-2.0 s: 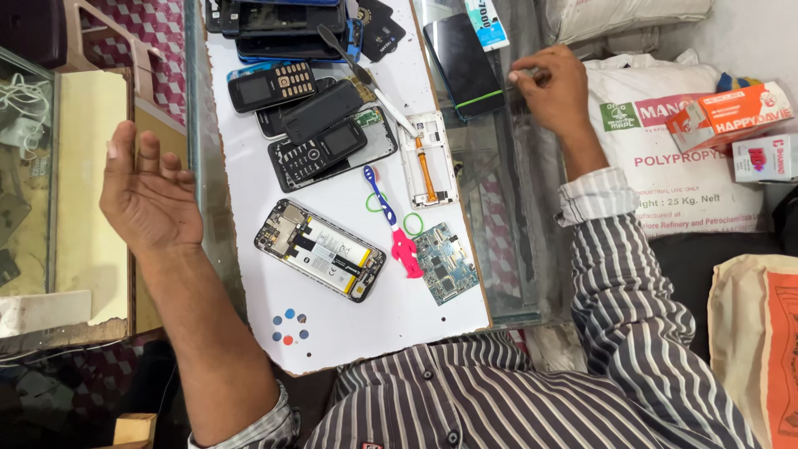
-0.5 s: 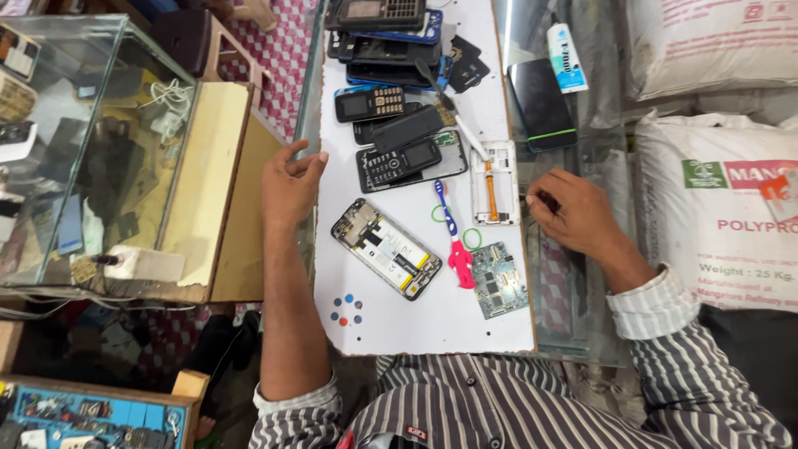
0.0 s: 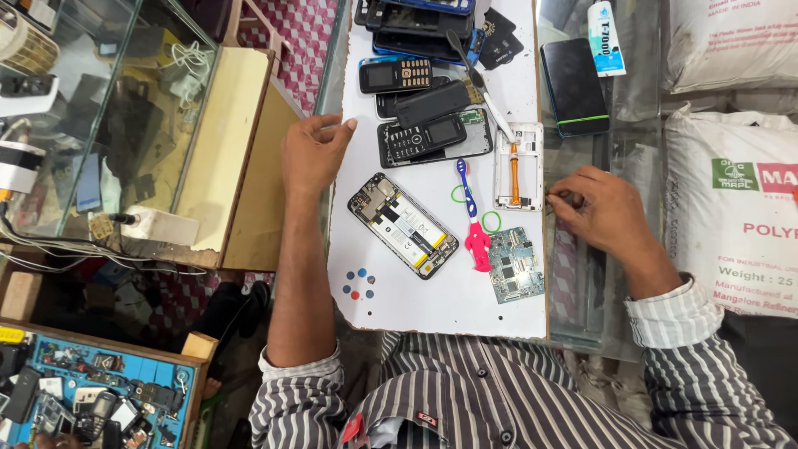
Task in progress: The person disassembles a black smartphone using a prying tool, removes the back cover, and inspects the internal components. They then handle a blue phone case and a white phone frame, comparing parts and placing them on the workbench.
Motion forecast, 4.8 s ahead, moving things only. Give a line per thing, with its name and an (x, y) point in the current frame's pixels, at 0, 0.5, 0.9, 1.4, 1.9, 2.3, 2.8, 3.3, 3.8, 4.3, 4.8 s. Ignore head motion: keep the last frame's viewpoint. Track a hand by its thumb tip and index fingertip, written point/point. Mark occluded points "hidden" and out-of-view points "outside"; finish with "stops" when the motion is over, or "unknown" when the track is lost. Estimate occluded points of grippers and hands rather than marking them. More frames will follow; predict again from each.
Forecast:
white and blue glue tube: (605, 37) (605, 37) (610, 32) (620, 35) (620, 35) (620, 35) (620, 35) (620, 35) (620, 35) (620, 35) (618, 20)
stack of black and blue phones and cases: (418, 22) (418, 22) (418, 22) (418, 22) (418, 22) (418, 22) (418, 22) outside outside outside (460, 26)
left hand: (355, 122)/(335, 119) (379, 119)/(347, 88) (397, 104)/(366, 67) (397, 101)/(379, 70) (370, 98)/(366, 69) (381, 103)/(377, 58) outside outside outside outside (357, 41)/(351, 26)
right hand: (552, 198)/(555, 190) (574, 183)/(581, 185) (590, 57)/(608, 40) (491, 111)/(494, 83) (493, 122)/(502, 98) (505, 113)/(506, 91) (536, 14)/outside outside outside outside (609, 56)/(636, 16)

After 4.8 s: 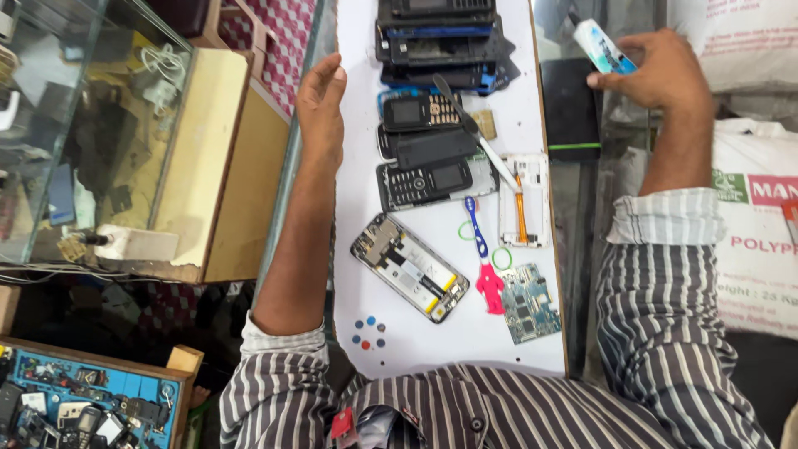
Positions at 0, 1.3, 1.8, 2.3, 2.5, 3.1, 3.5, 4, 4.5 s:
opened black smartphone: (409, 267) (409, 238) (465, 190) (453, 205) (457, 203) (461, 215) (451, 204) (461, 216) (462, 218)
white and blue glue tube: (603, 50) hidden (551, 78) (551, 78) hidden hidden hidden hidden hidden
right hand: (597, 83)/(623, 43) (439, 281)/(447, 235) (485, 253)/(509, 202) (446, 265)/(467, 191) (448, 262)/(466, 188) (453, 274)/(487, 190) (480, 251)/(475, 211) (487, 214)/(485, 213) (490, 214)/(492, 215)

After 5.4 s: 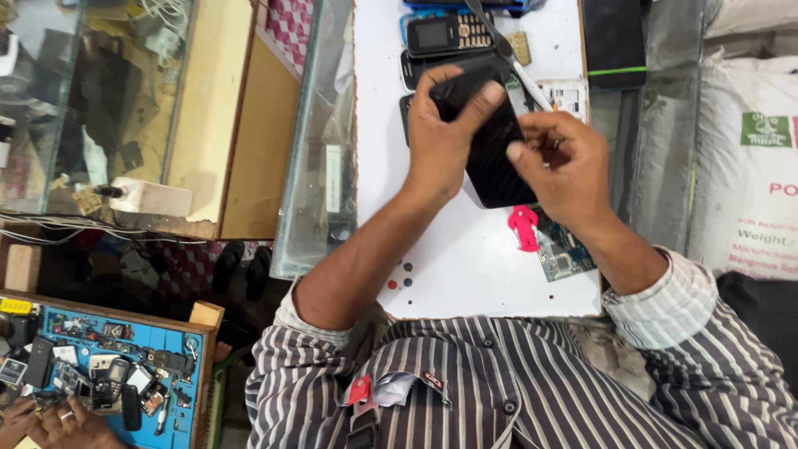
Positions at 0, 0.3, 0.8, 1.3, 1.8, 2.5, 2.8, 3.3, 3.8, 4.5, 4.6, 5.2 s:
opened black smartphone: (486, 137) (510, 128) (445, 110) (477, 148) (473, 201) (470, 214) (462, 208) (461, 212) (470, 217) (465, 218) (465, 220) (464, 212)
grey and white toothbrush: (511, 57) (511, 57) (511, 57) (541, 112) (568, 162) (566, 164) (575, 176) (570, 173) (567, 164) (563, 171) (556, 165) (610, 178)
left hand: (494, 93)/(472, 75) (488, 90)/(486, 52) (430, 69)/(438, 55) (481, 110)/(501, 90) (503, 180)/(521, 170) (503, 200)/(520, 195) (496, 194)/(513, 187) (496, 200)/(515, 191) (502, 207)/(520, 197) (499, 208)/(518, 200) (499, 210)/(518, 203) (496, 199)/(525, 180)
right hand: (518, 144)/(521, 127) (541, 128)/(534, 112) (555, 94)/(557, 83) (537, 72)/(540, 45) (574, 157)/(607, 179) (564, 169)/(596, 174) (563, 177)/(594, 174) (562, 174)/(593, 172) (565, 172)/(596, 176) (560, 179)/(591, 184) (558, 175)/(592, 181) (615, 174)/(630, 192)

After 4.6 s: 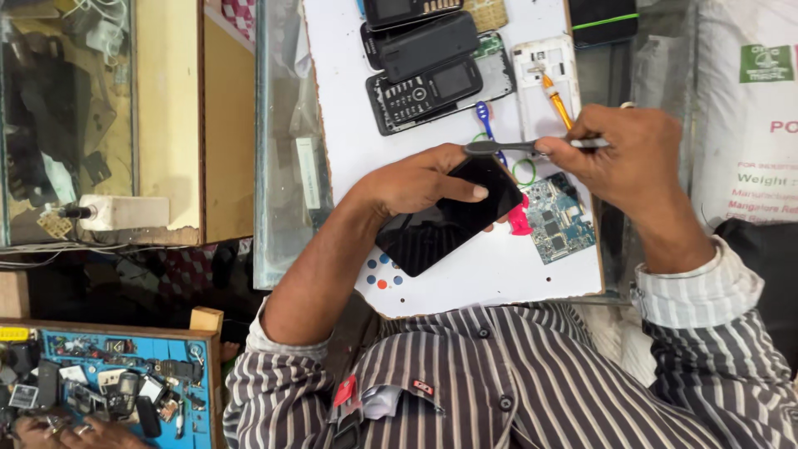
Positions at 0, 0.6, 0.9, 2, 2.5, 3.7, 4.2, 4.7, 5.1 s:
opened black smartphone: (449, 213) (443, 211) (447, 209) (444, 212) (451, 190) (392, 120) (383, 121) (391, 111) (402, 109)
grey and white toothbrush: (542, 146) (604, 156) (642, 150) (490, 109) (575, 94) (487, 145) (516, 150) (498, 138) (516, 113)
left hand: (484, 200)/(505, 189) (477, 196)/(508, 170) (481, 190)/(509, 169) (480, 182)/(491, 172) (474, 153)/(497, 127) (355, 63)/(374, 30) (347, 66)/(366, 31) (328, 58)/(376, 31) (320, 87)/(409, 46)
right hand: (547, 153)/(586, 155) (610, 149)/(629, 164) (604, 162)/(612, 147) (493, 141)/(496, 133) (538, 123)/(541, 92) (509, 159)/(497, 123) (504, 146)/(491, 121) (464, 163)/(458, 127) (482, 158)/(466, 137)

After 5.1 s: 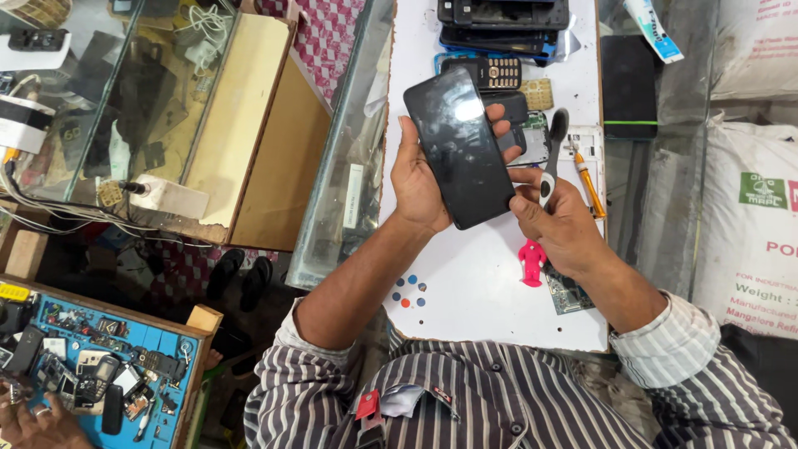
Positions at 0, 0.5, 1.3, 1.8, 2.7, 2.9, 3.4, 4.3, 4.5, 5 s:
opened black smartphone: (459, 147) (468, 133) (433, 156) (434, 156) (452, 165) (451, 166) (452, 163) (383, 124) (385, 125) (456, 181)
grey and white toothbrush: (550, 168) (545, 197) (517, 274) (515, 284) (495, 265) (493, 263) (489, 259) (639, 128) (618, 118) (611, 122)
left hand: (400, 116)/(479, 100) (430, 119)/(449, 85) (362, 151)/(451, 77) (359, 153)/(463, 84) (381, 122)/(485, 102) (382, 124)/(486, 106) (383, 120)/(486, 105) (302, 104)/(414, 59) (313, 97)/(425, 70) (443, 120)/(497, 149)
right hand: (516, 200)/(503, 182) (513, 199)/(520, 178) (493, 232)/(503, 218) (497, 233)/(506, 222) (499, 221)/(499, 204) (499, 221)/(501, 205) (495, 221)/(499, 204) (640, 143)/(636, 114) (617, 141)/(627, 115) (616, 143)/(623, 117)

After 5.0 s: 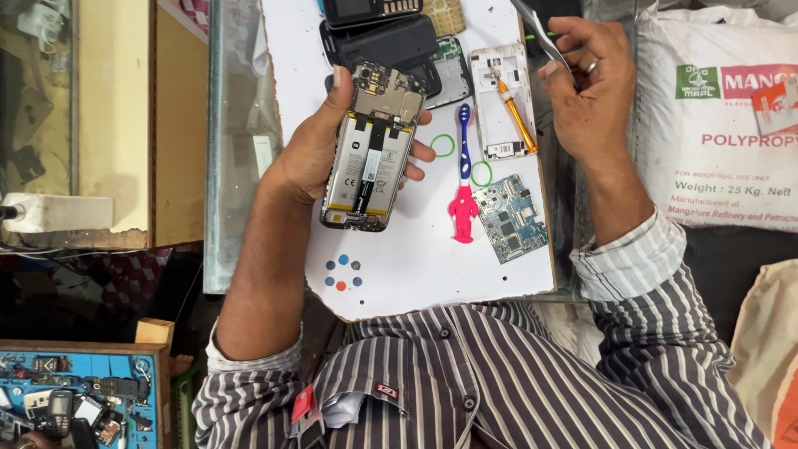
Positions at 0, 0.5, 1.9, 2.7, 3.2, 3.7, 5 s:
opened black smartphone: (372, 146) (386, 184) (407, 172) (422, 157) (435, 112) (432, 86) (420, 115)
grey and white toothbrush: (544, 40) (538, 31) (536, 25) (586, 19) (542, 75) (497, 61) (489, 99)
left hand: (332, 76)/(415, 98) (406, 141)/(424, 183) (446, 159)/(446, 124) (431, 116)/(444, 78) (407, 68)/(400, 35) (394, 52)/(378, 18) (371, 64)/(372, 57)
right hand: (552, 64)/(555, 32) (561, 70)/(543, 39) (536, 69)/(543, 45) (596, 33)/(581, 6) (533, 93)/(525, 53) (477, 113)/(471, 93) (470, 140)/(468, 126)

